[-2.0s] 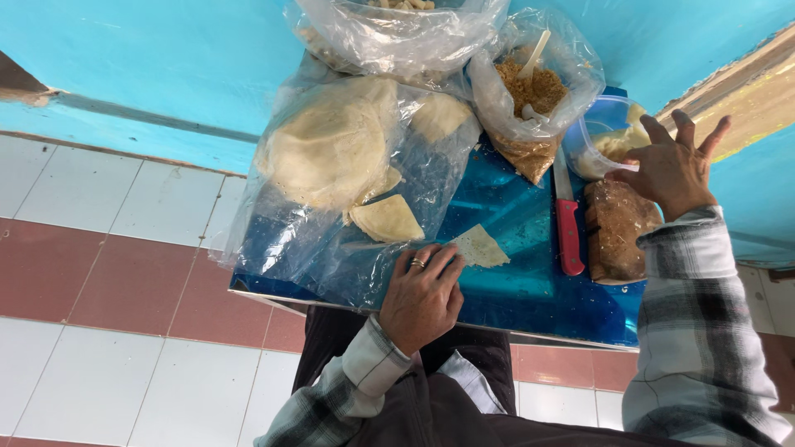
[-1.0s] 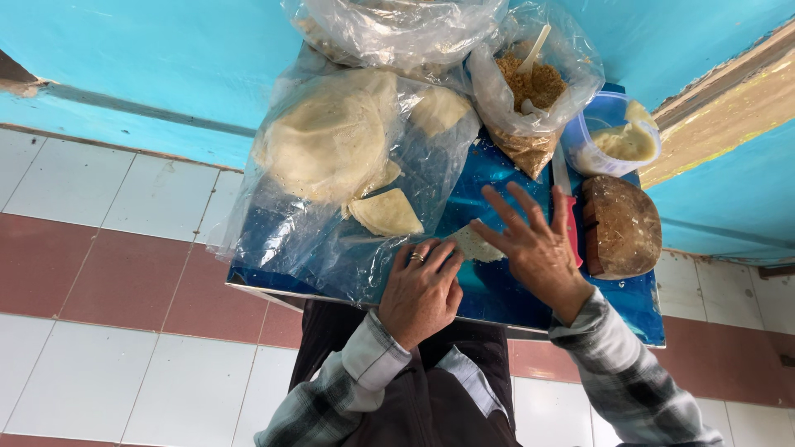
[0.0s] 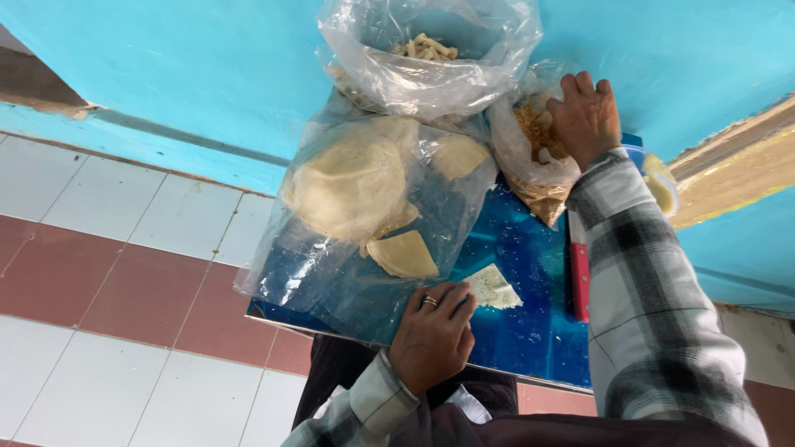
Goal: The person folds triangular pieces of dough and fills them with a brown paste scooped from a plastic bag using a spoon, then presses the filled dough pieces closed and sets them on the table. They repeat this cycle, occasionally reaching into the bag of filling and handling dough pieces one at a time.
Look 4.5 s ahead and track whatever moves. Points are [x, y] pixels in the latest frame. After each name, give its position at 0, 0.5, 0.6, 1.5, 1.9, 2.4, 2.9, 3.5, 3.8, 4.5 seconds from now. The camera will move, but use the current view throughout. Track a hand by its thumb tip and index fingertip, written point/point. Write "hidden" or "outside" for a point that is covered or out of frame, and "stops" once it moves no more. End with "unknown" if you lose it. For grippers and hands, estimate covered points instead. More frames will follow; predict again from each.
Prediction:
white plastic spoon: [555, 129] [557, 138] [543, 148] [524, 272] [503, 286] [502, 285] [517, 284] [536, 121] stops
left hand: [466, 326]/[472, 299] [466, 330]/[472, 301] [466, 329]/[472, 301] [461, 318]/[467, 294] [470, 303]/[473, 281] [475, 292]/[475, 274] [458, 289]/[459, 275] [460, 286]/[454, 284] [464, 285]/[458, 284] [480, 301]/[483, 284]
right hand: [563, 108]/[553, 104] [574, 129]/[572, 130] [566, 127]/[565, 134] [549, 266]/[549, 260] [524, 290]/[524, 279] [527, 295]/[524, 281] [543, 288]/[543, 281] [556, 183]/[567, 169] [508, 299]/[518, 291] [495, 307]/[502, 291]

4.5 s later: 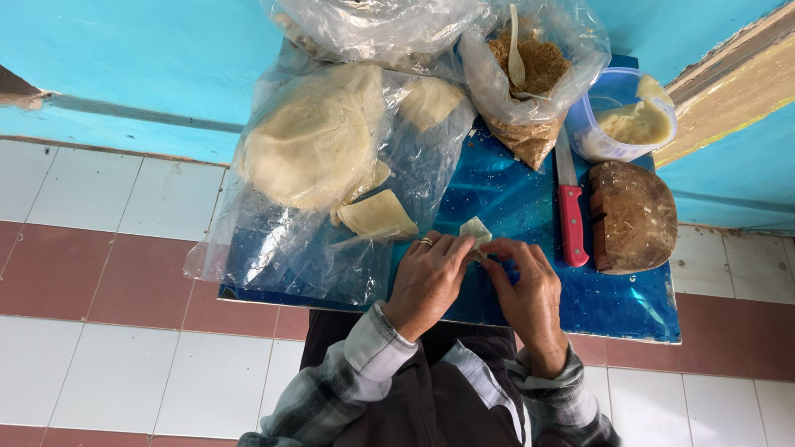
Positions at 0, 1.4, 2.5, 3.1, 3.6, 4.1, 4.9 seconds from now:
triangular dough wrapper: [476, 238] [471, 232] [471, 223] [473, 219] [474, 192] hidden hidden
left hand: [468, 256]/[470, 239] [463, 238]/[463, 231] [461, 225]/[465, 221] [461, 221]/[464, 214] [452, 219]/[463, 200] [390, 288]/[384, 269] [396, 271]/[386, 234]
right hand: [484, 261]/[491, 243] [474, 236]/[475, 228] [479, 235]/[481, 229] [486, 224]/[480, 216] [484, 199]/[479, 182] [461, 34]/[451, 23] [399, 210]/[401, 203]

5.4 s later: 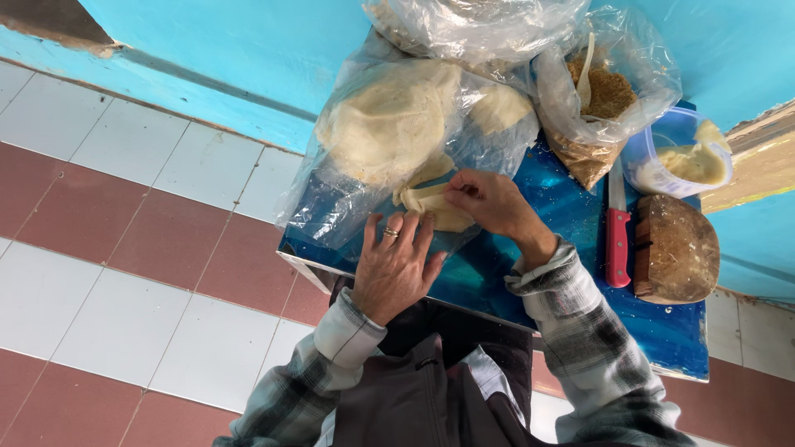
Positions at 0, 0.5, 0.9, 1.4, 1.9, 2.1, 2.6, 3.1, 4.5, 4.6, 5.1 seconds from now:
triangular dough wrapper: [436, 199] [477, 167] [556, 213] [512, 277] [516, 284] stops
left hand: [444, 254]/[427, 216] [439, 255]/[424, 218] [430, 249]/[420, 221] [489, 311]/[492, 290] [485, 312]/[491, 293] [485, 314]/[491, 293] stops
right hand: [448, 197]/[450, 191] [496, 156]/[491, 156] [554, 240]/[550, 234] [522, 320]/[518, 298] [650, 195]/[679, 185] [646, 194]/[673, 181] [652, 196]/[677, 179] [665, 209]/[664, 187] [561, 283]/[530, 264] [549, 290]/[516, 268] [511, 326]/[517, 290]

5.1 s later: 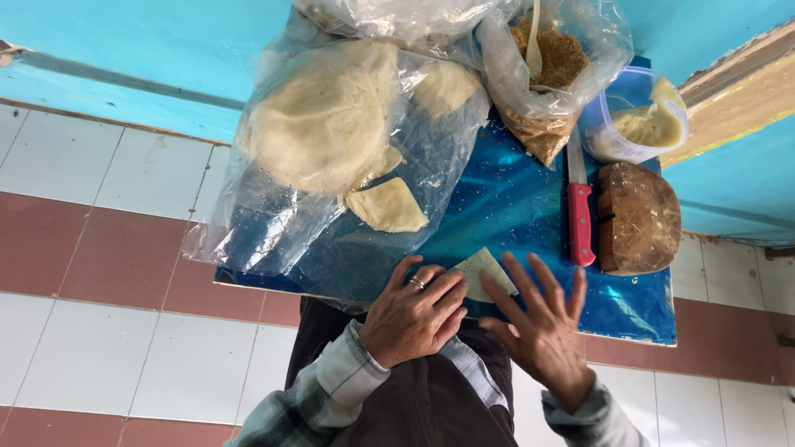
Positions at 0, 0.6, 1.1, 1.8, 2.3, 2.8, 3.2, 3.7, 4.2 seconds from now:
translucent plastic spoon: [548, 89] [548, 84] [548, 81] [542, 88] [566, 70] [530, 88] [558, 73] [563, 70] [566, 66]
left hand: [461, 312]/[462, 290] [460, 314]/[463, 289] [467, 318]/[465, 291] [453, 283]/[446, 273] [458, 278]/[451, 275] [457, 281]/[456, 266] stops
right hand: [485, 315]/[487, 279] [563, 74]/[568, 65] [568, 66]/[559, 71] [552, 75]/[550, 83] [591, 67]/[588, 76] [541, 75]/[534, 81] [578, 69]/[580, 64] [586, 72]/[589, 66] [592, 68]/[593, 61]

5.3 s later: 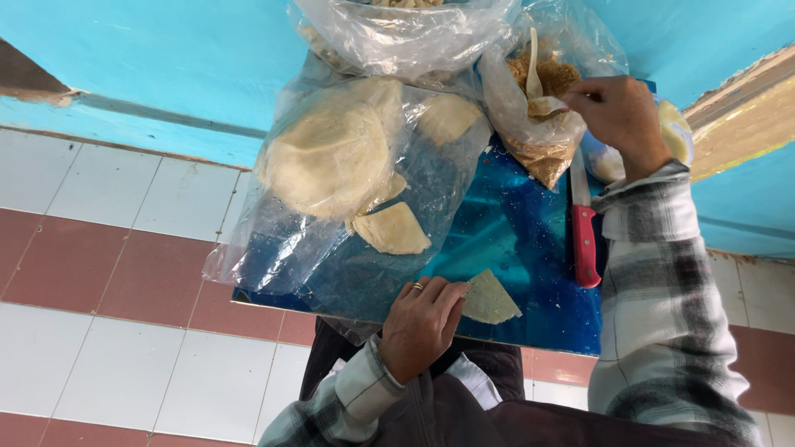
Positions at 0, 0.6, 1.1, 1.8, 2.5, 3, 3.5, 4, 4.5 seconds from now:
translucent plastic spoon: [549, 106] [532, 118] [563, 97] [564, 98] [495, 293] [492, 301] [560, 96] [562, 101] [562, 106]
right hand: [567, 99]/[570, 93] [534, 104]/[534, 106] [589, 95]/[593, 89] [590, 97]/[591, 92] [524, 294]/[521, 286] [521, 315]/[515, 304] [583, 108]/[581, 109] [589, 95]/[591, 91] [589, 106]/[587, 104]

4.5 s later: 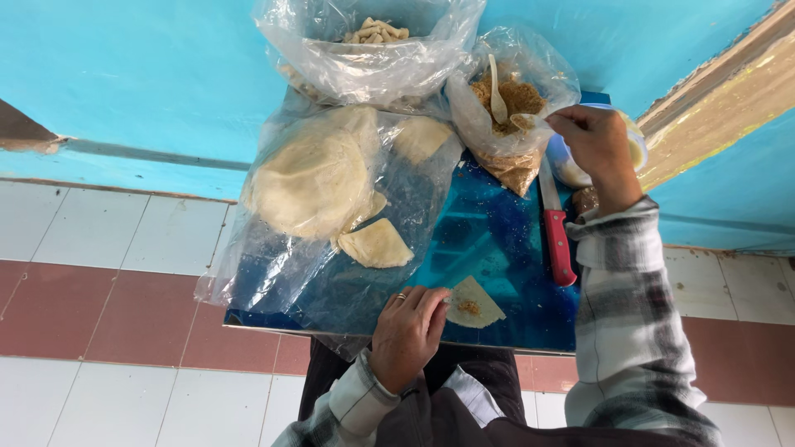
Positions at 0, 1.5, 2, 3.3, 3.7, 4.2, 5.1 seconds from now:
triangular dough wrapper: [472, 305] [472, 305] [477, 305] [469, 298] [469, 290] stops
translucent plastic spoon: [528, 120] [524, 265] hidden hidden hidden hidden hidden
left hand: [446, 306]/[446, 293] [448, 310]/[447, 295] [458, 321]/[458, 303] [454, 323]/[460, 313] [452, 304]/[459, 294] [456, 296]/[455, 287] [463, 301]/[465, 292]
right hand: [552, 118]/[551, 116] [554, 277]/[551, 275] [520, 220]/[523, 215] [479, 327]/[481, 306] [470, 308]/[472, 294] [472, 317]/[469, 303] [474, 292]/[479, 285]

